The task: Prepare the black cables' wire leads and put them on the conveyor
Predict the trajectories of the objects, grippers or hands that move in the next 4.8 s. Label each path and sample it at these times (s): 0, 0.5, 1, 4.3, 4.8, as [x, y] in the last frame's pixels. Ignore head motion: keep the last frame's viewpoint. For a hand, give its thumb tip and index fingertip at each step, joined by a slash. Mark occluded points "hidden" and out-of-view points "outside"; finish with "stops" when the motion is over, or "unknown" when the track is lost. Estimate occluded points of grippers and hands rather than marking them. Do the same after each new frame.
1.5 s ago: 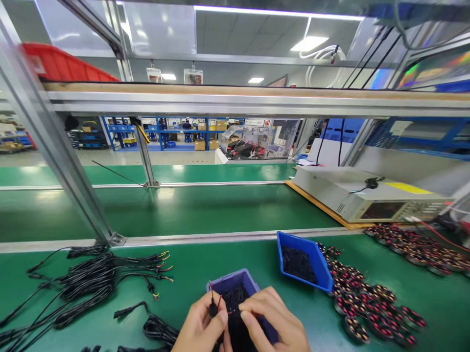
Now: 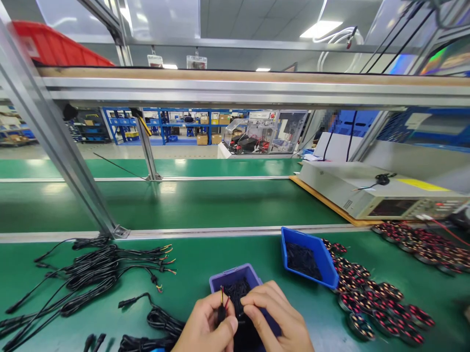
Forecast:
black cable bundle with colored leads: [222, 313] [225, 314] [226, 313] [123, 191] [181, 204]
left hand: [244, 310]/[231, 320] [244, 312]/[234, 323] [240, 315]/[235, 317] [145, 146]/[145, 160] [207, 207]/[205, 202]
right hand: [250, 298]/[242, 308] [246, 303]/[240, 317] [248, 310]/[241, 320] unknown

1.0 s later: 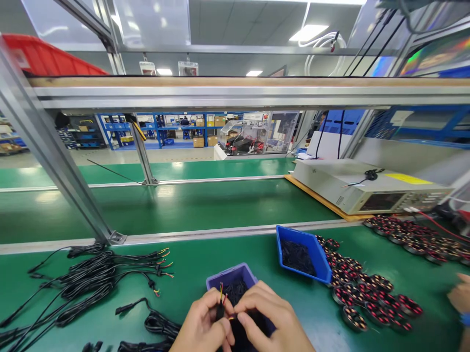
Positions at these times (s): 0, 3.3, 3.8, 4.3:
black cable bundle with colored leads: [220, 311] [118, 196] [178, 207] [166, 209]
left hand: [235, 313]/[232, 316] [139, 151]/[139, 165] [204, 209]/[202, 204] [209, 282]/[199, 257]

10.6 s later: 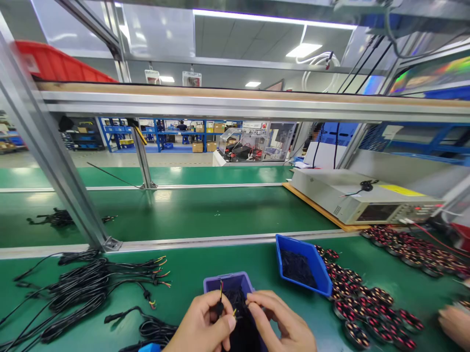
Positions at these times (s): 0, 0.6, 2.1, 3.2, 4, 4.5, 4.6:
black cable with colored leads: [220, 308] [222, 307] [220, 303] [226, 310] [229, 310] stops
left hand: [239, 310]/[232, 319] [238, 314]/[233, 321] [233, 316]/[228, 309] [239, 290]/[232, 300] [236, 296]/[231, 309] stops

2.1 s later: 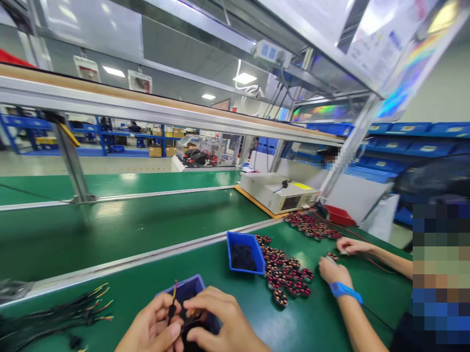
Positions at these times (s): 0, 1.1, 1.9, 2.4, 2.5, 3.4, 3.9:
black cable with colored leads: [172, 312] [178, 317] [181, 315] [182, 313] [182, 313] [179, 316] [181, 319]
left hand: [184, 320]/[181, 315] [189, 291]/[185, 304] [187, 298]/[184, 314] [188, 298]/[185, 313] [188, 298]/[185, 313] [192, 302]/[188, 316] [193, 306]/[188, 323]
right hand: [187, 329]/[182, 323] [193, 302]/[185, 316] [200, 300]/[193, 306] [201, 297]/[194, 306] [200, 298]/[193, 307] [198, 300]/[190, 304] [201, 297]/[198, 288]

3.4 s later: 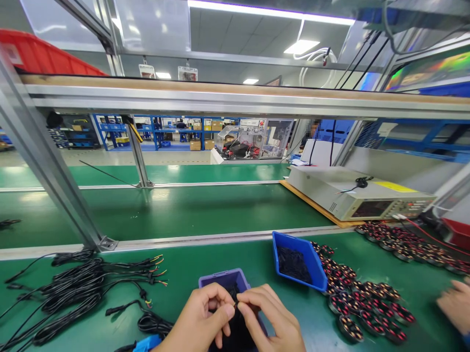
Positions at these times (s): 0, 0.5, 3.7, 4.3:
black cable with colored leads: [224, 308] [227, 312] [182, 197] [117, 220]
left hand: [237, 300]/[232, 310] [240, 304]/[232, 318] [198, 211]/[196, 206] [90, 255]/[90, 247]
right hand: [244, 299]/[235, 301] [248, 298]/[243, 287] unknown

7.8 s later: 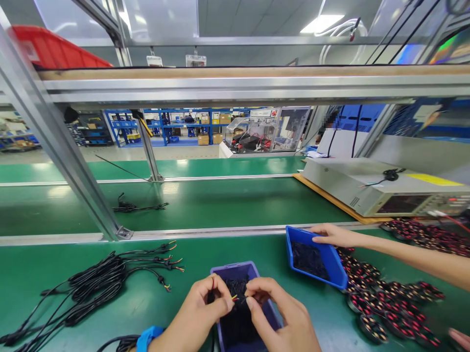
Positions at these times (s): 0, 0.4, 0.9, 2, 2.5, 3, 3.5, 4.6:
left hand: [231, 299]/[226, 303] [234, 298]/[228, 305] [234, 300]/[227, 306] [240, 296]/[229, 309] [245, 302]/[230, 316] [245, 303]/[234, 311] [240, 305]/[231, 295] [240, 304]/[230, 307]
right hand: [252, 292]/[246, 288] [247, 297]/[231, 292] [255, 293]/[249, 294] [248, 293]/[244, 292] [250, 288]/[245, 289] [242, 294]/[235, 296] [240, 295]/[239, 307] [248, 287]/[241, 298]

